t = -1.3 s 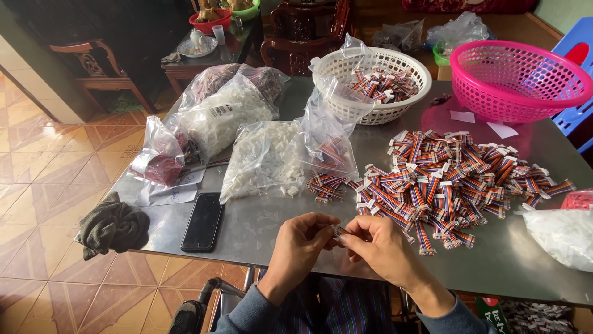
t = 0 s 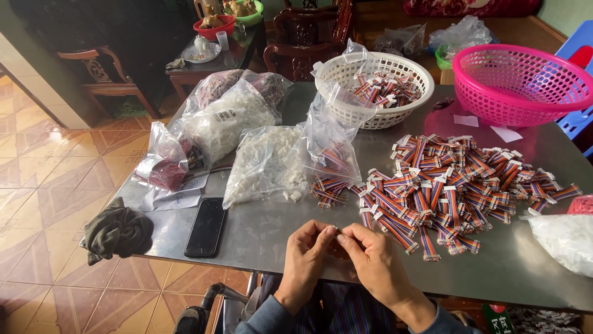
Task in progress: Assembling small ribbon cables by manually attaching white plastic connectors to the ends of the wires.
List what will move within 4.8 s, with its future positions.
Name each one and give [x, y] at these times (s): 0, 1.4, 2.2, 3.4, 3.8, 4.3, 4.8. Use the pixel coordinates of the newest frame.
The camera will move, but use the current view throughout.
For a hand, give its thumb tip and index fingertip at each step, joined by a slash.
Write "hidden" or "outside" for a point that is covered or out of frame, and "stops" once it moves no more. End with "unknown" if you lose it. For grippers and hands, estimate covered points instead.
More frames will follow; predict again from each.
striped ribbon cable: [337, 245] [375, 224] hidden hidden hidden hidden hidden
striped ribbon cable: hidden hidden [340, 218] [345, 246] [341, 261] [349, 268] [347, 244]
left hand: [334, 228]/[337, 239] [312, 192]/[318, 194] [340, 235]/[339, 244] [336, 243]/[334, 243] [335, 236]/[331, 240] [343, 240]/[335, 245] [337, 228]/[334, 235]
right hand: [338, 238]/[341, 252] [361, 224]/[367, 209] [335, 237]/[332, 233] [338, 234]/[338, 239] [331, 242]/[330, 252] [336, 248]/[339, 259] [336, 238]/[333, 246]

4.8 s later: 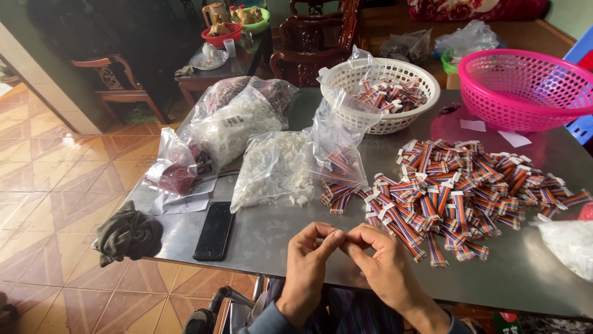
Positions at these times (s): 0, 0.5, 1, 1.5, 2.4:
striped ribbon cable: [353, 249] [351, 230] [355, 228] [354, 232] [349, 239]
left hand: [344, 233]/[340, 240] [296, 206]/[299, 198] [304, 218]/[307, 207] [300, 218]/[297, 222] [339, 234]/[343, 230]
right hand: [342, 243]/[340, 251] [353, 234]/[352, 242] [357, 232]/[355, 240] [354, 234]/[356, 246] [352, 242]/[352, 251]

